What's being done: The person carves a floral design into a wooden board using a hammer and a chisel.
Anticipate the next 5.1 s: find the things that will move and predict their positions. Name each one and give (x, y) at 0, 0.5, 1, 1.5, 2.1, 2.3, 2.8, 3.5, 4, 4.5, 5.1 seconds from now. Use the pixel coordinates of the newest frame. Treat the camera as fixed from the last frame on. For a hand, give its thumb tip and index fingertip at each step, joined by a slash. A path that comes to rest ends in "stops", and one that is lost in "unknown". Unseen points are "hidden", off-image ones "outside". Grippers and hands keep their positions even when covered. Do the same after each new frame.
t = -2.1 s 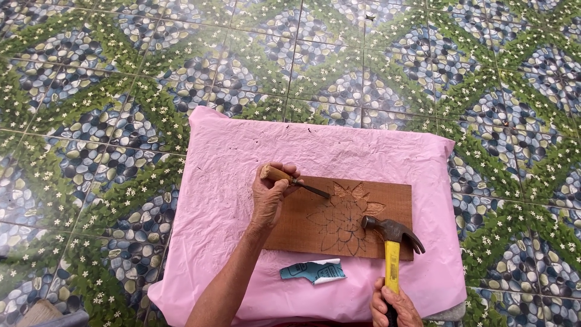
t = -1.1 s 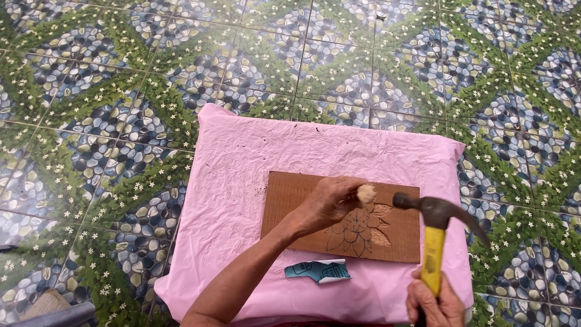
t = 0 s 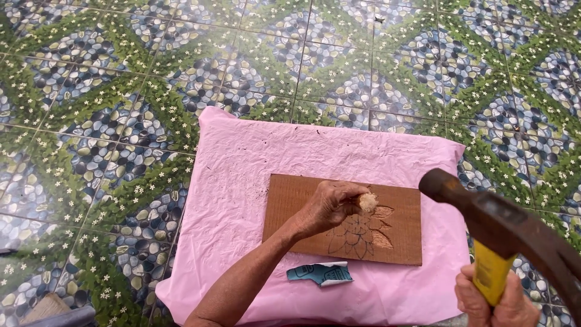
yellow-handled claw hammer: (494, 254) (450, 243) (445, 244) (459, 238) (440, 225) (557, 234) (491, 225) (451, 227) (433, 232) stops
wooden-handled chisel: (362, 202) (355, 194) (356, 195) (357, 195) (353, 198) (355, 198) (362, 201) (344, 193) (315, 191) (325, 186) (339, 188)
left hand: (362, 210)/(372, 194) (359, 205)/(365, 189) (359, 207)/(366, 189) (360, 206)/(367, 188) (355, 207)/(363, 191) (357, 208)/(364, 191) (362, 211)/(371, 194) (358, 201)/(355, 193) (307, 179)/(307, 179) (339, 189)/(342, 180) (355, 197)/(356, 183)
right hand: (458, 280)/(469, 269) (442, 285)/(448, 273) (439, 286)/(444, 273) (451, 282)/(455, 272) (448, 272)/(451, 260) (489, 270)/(486, 264) (476, 274)/(475, 259) (454, 273)/(461, 257) (442, 277)/(446, 263) stops

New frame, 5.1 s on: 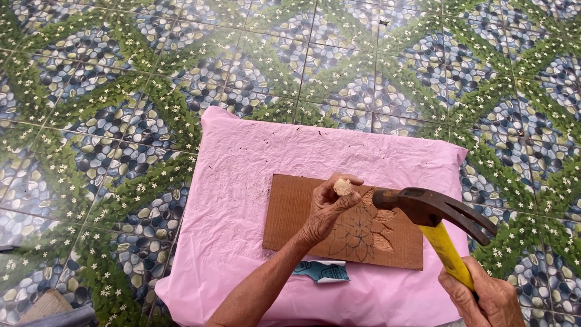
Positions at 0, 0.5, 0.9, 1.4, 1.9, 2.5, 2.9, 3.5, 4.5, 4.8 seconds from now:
yellow-handled claw hammer: (436, 235) (436, 237) (453, 240) (432, 221) (421, 226) (425, 229) (426, 229) (460, 219) (455, 222) (452, 224)
wooden-handled chisel: (343, 189) (347, 192) (352, 194) (354, 194) (352, 195) (351, 189) stops
left hand: (360, 198)/(361, 184) (362, 202)/(362, 192) (370, 204)/(361, 201) (374, 200)/(367, 193) (375, 200)/(372, 189) (373, 198)/(370, 193) (375, 198)/(372, 190) (377, 196)/(368, 194) (369, 195)/(364, 193) (370, 194)/(366, 193)
right hand: (447, 282)/(447, 270) (447, 283)/(446, 272) (455, 277)/(465, 259) (451, 262)/(454, 253) (442, 254)/(456, 246) (439, 260)/(446, 251) (443, 262)/(450, 251) (474, 260)/(477, 255) (464, 264)/(469, 246) (461, 266)/(468, 246)

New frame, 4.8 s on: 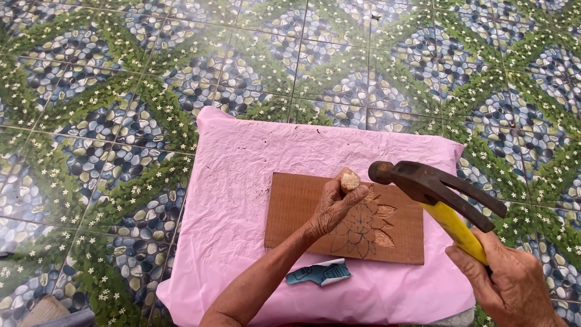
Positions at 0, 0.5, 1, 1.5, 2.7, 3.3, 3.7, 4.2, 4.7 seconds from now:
yellow-handled claw hammer: (446, 217) (448, 218) (433, 221) (427, 230) (430, 221) (542, 246) (430, 221) (437, 243) (408, 247)
wooden-handled chisel: (349, 184) (354, 190) (361, 193) (356, 194) (352, 193) (354, 192) (344, 189) (303, 199) (280, 198)
left hand: (364, 191)/(360, 190) (370, 198)/(362, 196) (378, 202)/(374, 192) (377, 206)/(374, 193) (372, 195)/(371, 190) (374, 191)/(365, 198) (363, 191)/(359, 190) (331, 200)/(337, 187) (320, 202)/(314, 178)
right hand: (456, 258)/(462, 238) (459, 259)/(466, 238) (451, 255)/(465, 245) (443, 262)/(450, 250) (439, 260)/(446, 237) (487, 266)/(485, 265) (440, 261)/(443, 242) (437, 267)/(442, 262) (411, 272)/(421, 270)

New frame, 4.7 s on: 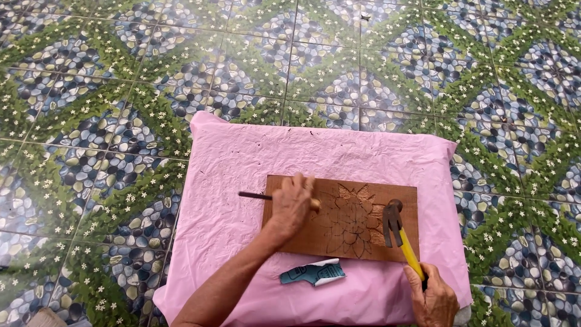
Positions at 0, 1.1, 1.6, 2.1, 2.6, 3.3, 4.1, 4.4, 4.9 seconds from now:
wooden-handled chisel: (277, 199) (278, 184) (285, 189) (275, 179) (303, 217) (302, 218) (304, 218) (296, 216) (302, 219)
left hand: (318, 203)/(311, 178) (251, 153)/(261, 156) (245, 164)/(260, 167) (289, 184)/(287, 173) (338, 226)/(339, 196) (341, 232)/(337, 197) (340, 230)/(342, 200) (331, 219)/(327, 189) (340, 229)/(337, 197)
right hand: (409, 271)/(419, 268) (401, 276)/(420, 275) (397, 278)/(415, 272) (397, 277)/(413, 269) stops

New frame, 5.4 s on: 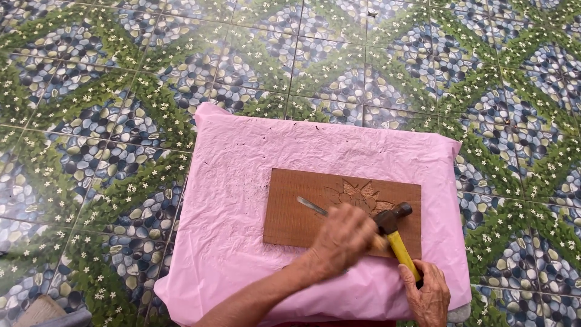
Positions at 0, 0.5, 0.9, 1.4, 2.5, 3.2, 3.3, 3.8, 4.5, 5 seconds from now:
wooden-handled chisel: (340, 222) (372, 192) (383, 221) (381, 222) (397, 230) (385, 239) (377, 239) (371, 240) (362, 241) (363, 244)
left hand: (380, 229)/(369, 229) (392, 222)/(382, 222) (420, 235)/(403, 232) (418, 241)/(411, 227) (397, 251)/(407, 239) (331, 218)/(316, 187) (324, 219)/(310, 187) (316, 223)/(306, 191) (315, 222)/(305, 190) (383, 256)/(393, 242)
right hand: (401, 270)/(413, 265) (396, 280)/(412, 270) (398, 270)/(415, 266) (402, 277)/(418, 269) (430, 270)/(429, 263) (398, 268)/(403, 252) (384, 268)/(393, 252) (380, 271)/(390, 254) (370, 273)/(379, 254) (397, 279)/(392, 264)

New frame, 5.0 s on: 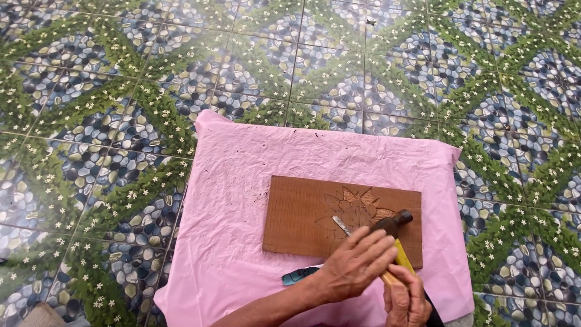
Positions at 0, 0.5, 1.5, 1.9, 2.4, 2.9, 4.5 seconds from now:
wooden-handled chisel: (365, 250) (378, 199) (382, 195) (368, 183) (371, 188) stops
left hand: (385, 262)/(395, 248) (395, 216)/(403, 201) (406, 206)/(401, 205) (390, 195)/(374, 196) (391, 202)/(377, 203) stops
right hand: (400, 285)/(395, 270) (404, 282)/(418, 271) stops

